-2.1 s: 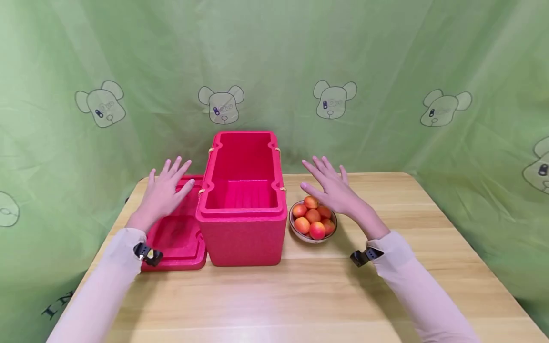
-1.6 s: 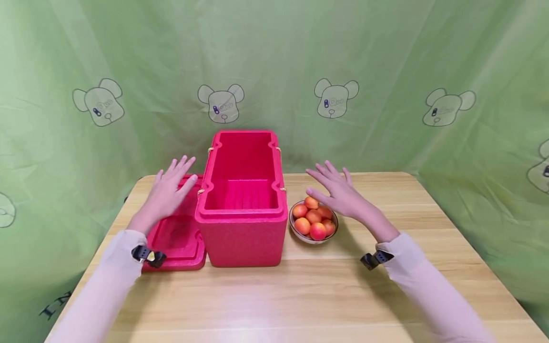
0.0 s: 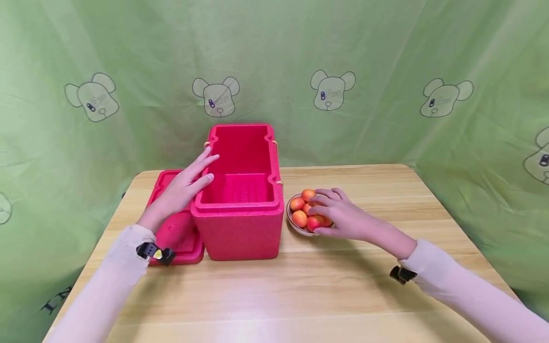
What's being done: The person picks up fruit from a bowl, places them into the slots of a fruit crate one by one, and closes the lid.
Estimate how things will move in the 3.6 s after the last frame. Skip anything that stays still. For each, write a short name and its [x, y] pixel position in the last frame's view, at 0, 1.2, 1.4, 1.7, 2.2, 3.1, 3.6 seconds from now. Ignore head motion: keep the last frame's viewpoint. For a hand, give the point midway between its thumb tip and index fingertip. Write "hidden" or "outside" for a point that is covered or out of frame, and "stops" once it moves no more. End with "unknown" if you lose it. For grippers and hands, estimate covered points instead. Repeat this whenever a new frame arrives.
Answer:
red-orange apricot: [313, 223] [314, 219] [315, 217] [314, 214] [317, 203] [305, 142] [262, 120]
right hand: [323, 221] [326, 218] [326, 215] [325, 212] [329, 202] [318, 143] [275, 122]

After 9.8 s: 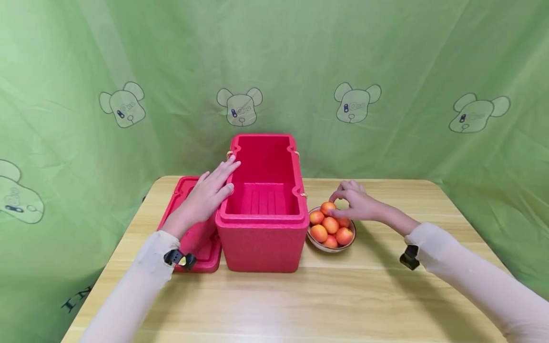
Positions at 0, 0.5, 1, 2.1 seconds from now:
orange apricot: [328, 208] [329, 198] [324, 173] [290, 123]
right hand: [343, 209] [344, 199] [339, 175] [307, 126]

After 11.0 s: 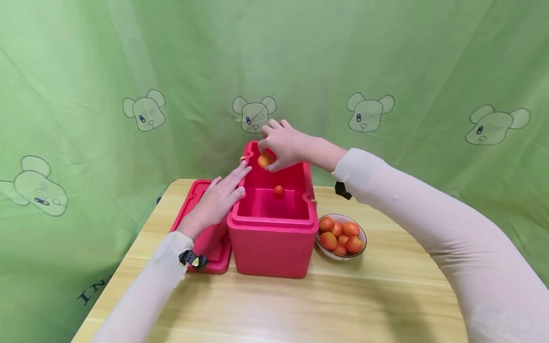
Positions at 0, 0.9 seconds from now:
orange apricot: [265, 161] [262, 177]
right hand: [279, 163] [275, 180]

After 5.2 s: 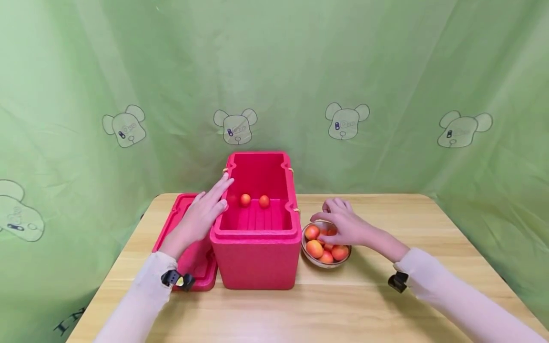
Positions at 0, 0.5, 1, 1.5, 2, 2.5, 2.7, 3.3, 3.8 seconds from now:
red-orange apricot: [312, 232] [312, 232] [313, 232] [317, 228] [320, 224] [325, 221] [325, 219] [326, 208] [328, 193]
right hand: [328, 230] [328, 232] [325, 231] [330, 228] [333, 223] [338, 220] [339, 220] [340, 209] [342, 194]

